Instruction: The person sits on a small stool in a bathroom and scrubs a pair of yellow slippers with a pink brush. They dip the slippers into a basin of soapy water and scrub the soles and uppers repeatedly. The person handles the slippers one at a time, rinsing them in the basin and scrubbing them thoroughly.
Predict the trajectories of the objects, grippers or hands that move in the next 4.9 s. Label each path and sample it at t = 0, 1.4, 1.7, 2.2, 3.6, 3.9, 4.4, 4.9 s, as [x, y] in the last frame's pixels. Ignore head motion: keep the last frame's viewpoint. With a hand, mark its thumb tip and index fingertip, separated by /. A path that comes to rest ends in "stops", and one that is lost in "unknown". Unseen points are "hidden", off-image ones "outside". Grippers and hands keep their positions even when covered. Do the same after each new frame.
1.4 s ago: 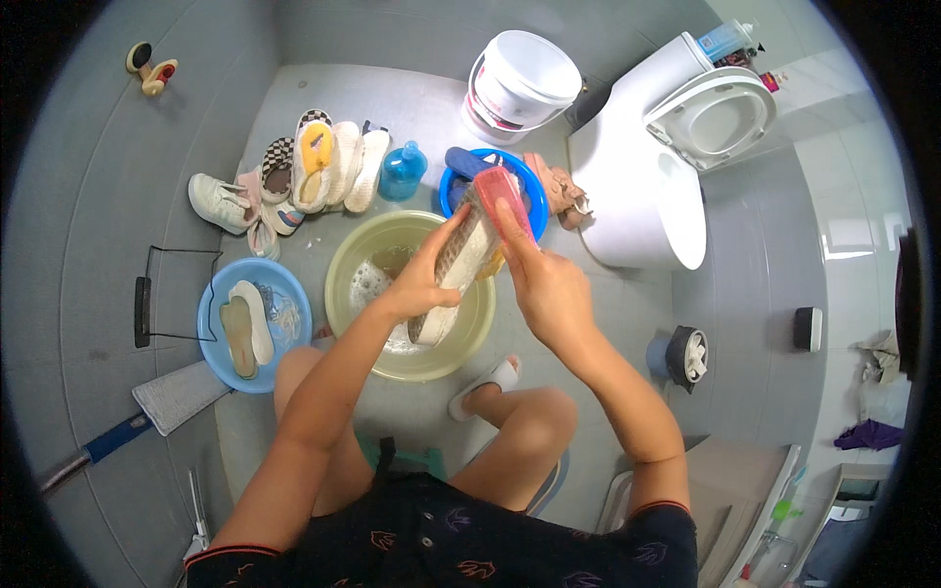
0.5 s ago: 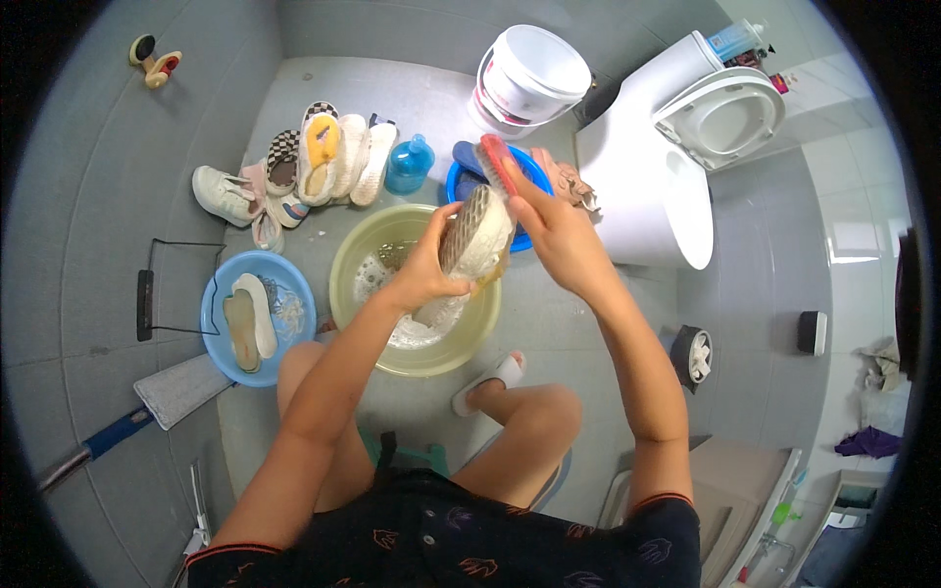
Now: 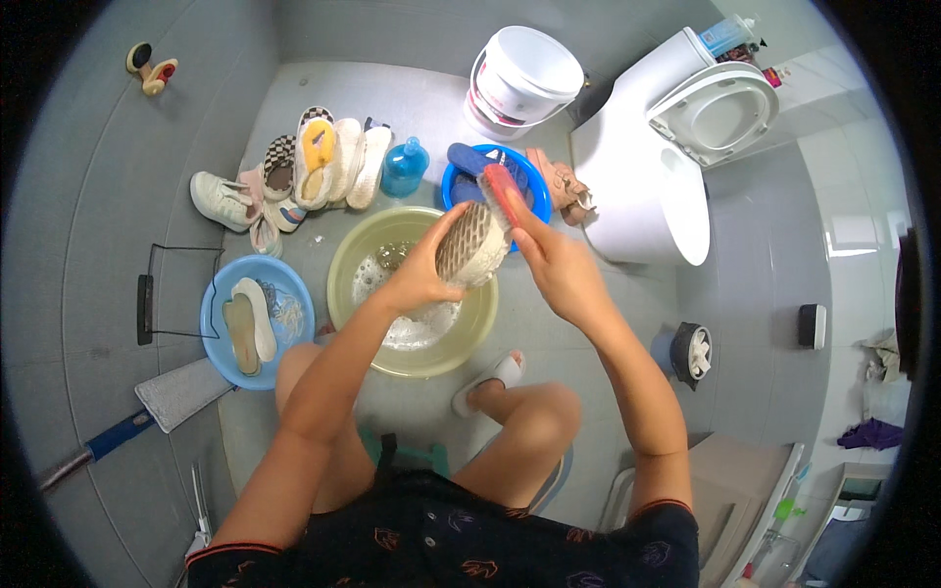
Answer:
yellow and white fuzzy slipper: [470, 247] [428, 235] [413, 232] [420, 240] [445, 260] [426, 244] [439, 248] [450, 247]
pink scrub brush: [507, 203] [464, 301] [488, 307] [485, 302] [486, 233] [469, 238] [489, 228] [490, 244]
left hand: [467, 295]/[464, 203] [367, 191]/[422, 190] [343, 187]/[394, 179] [368, 195]/[404, 183] [464, 280]/[465, 239] [460, 273]/[465, 231] [457, 280]/[459, 252] [453, 286]/[456, 264]
right hand: [514, 241]/[510, 197] [477, 333]/[453, 297] [495, 343]/[490, 301] [466, 284]/[459, 276] [480, 265]/[491, 224] [469, 267]/[477, 224] [485, 253]/[489, 218] [498, 255]/[497, 226]

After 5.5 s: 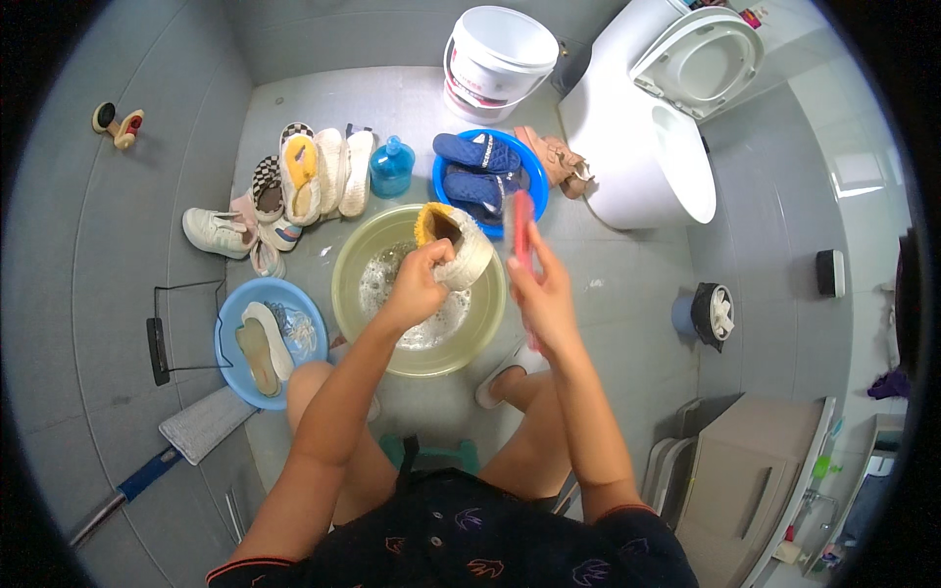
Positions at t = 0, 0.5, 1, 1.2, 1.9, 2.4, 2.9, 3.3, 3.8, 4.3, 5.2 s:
yellow and white fuzzy slipper: [454, 244] [447, 250] [462, 253] [453, 256] [476, 268] [484, 267] [458, 243] [420, 243] [444, 232] [429, 234] [458, 249]
pink scrub brush: [520, 243] [480, 270] [505, 258] [486, 264] [522, 273] [535, 239] [513, 210] [485, 262] [454, 241] [445, 298] [487, 210]
left hand: [449, 285]/[445, 274] [446, 282]/[452, 271] [452, 292]/[459, 285] [445, 291]/[454, 283] [451, 310]/[447, 306] [460, 305]/[480, 279] [463, 258]/[474, 257] [426, 240]/[450, 248] [433, 237]/[457, 243] [423, 235]/[444, 242] [451, 240]/[460, 246]
right hand: [502, 272]/[521, 233] [483, 290]/[484, 254] [503, 277]/[497, 252] [491, 290]/[484, 260] [519, 256]/[500, 272] [499, 257]/[501, 247] [479, 254]/[505, 239] [490, 302]/[495, 259] [476, 273]/[464, 233] [468, 329]/[454, 287] [486, 241]/[484, 204]

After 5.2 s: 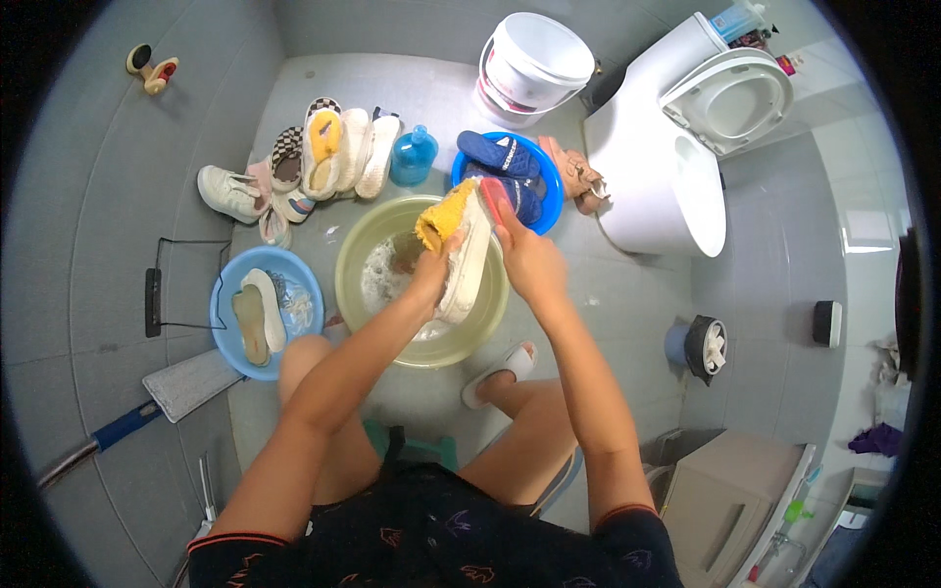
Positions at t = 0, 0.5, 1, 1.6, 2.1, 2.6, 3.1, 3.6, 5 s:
yellow and white fuzzy slipper: [462, 244] [427, 235] [447, 226] [471, 215] [481, 213] [449, 241] [435, 227] [437, 222] [430, 210]
pink scrub brush: [497, 209] [450, 231] [459, 231] [555, 161] [558, 180] [510, 216] [472, 217] [476, 194] [427, 207]
left hand: [456, 234]/[464, 242] [423, 223]/[445, 230] [440, 225]/[463, 236] [475, 250]/[462, 212] [465, 227]/[430, 169] [467, 248]/[449, 218] [447, 227]/[424, 214] [440, 224]/[414, 217] [423, 216]/[400, 212]
right hand: [492, 238]/[495, 202] [461, 265]/[460, 226] [473, 268]/[474, 226] [511, 176]/[534, 141] [508, 215]/[550, 169] [487, 257]/[529, 196] [463, 255]/[478, 210] [472, 218]/[481, 183] [433, 253]/[431, 202]

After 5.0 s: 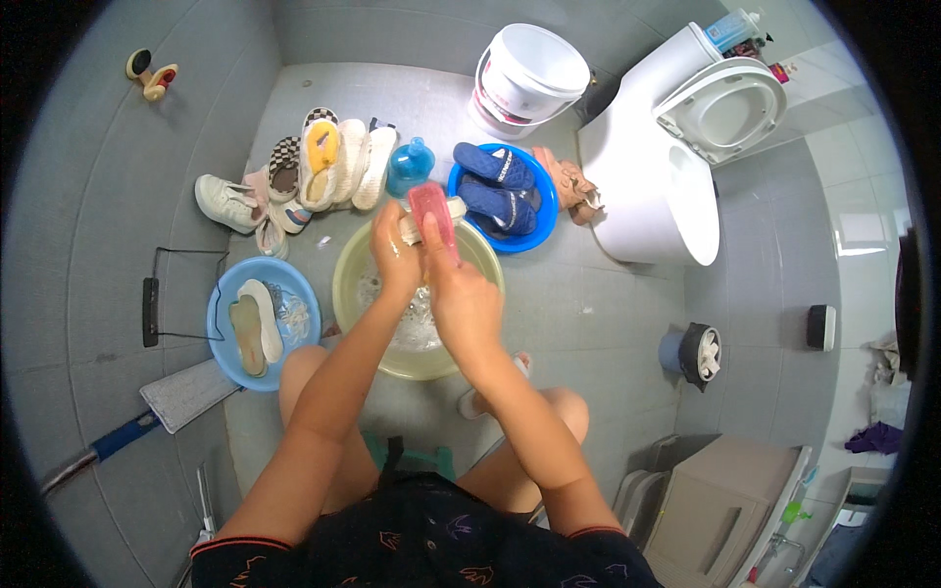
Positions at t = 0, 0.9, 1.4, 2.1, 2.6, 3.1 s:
yellow and white fuzzy slipper: [435, 223] [454, 235] [470, 215] [453, 293] [444, 283] [419, 274]
pink scrub brush: [434, 220] [534, 235] [541, 242] [475, 229] [480, 200] [436, 237]
left hand: [429, 229]/[406, 225] [454, 245]/[437, 232] [437, 258]/[424, 210] [481, 303]/[477, 260] [466, 256]/[461, 232] [386, 203]/[408, 209]
right hand: [438, 267]/[437, 216] [526, 235]/[526, 225] [508, 250]/[521, 234] [484, 277]/[495, 199] [479, 244]/[501, 184] [445, 270]/[446, 232]

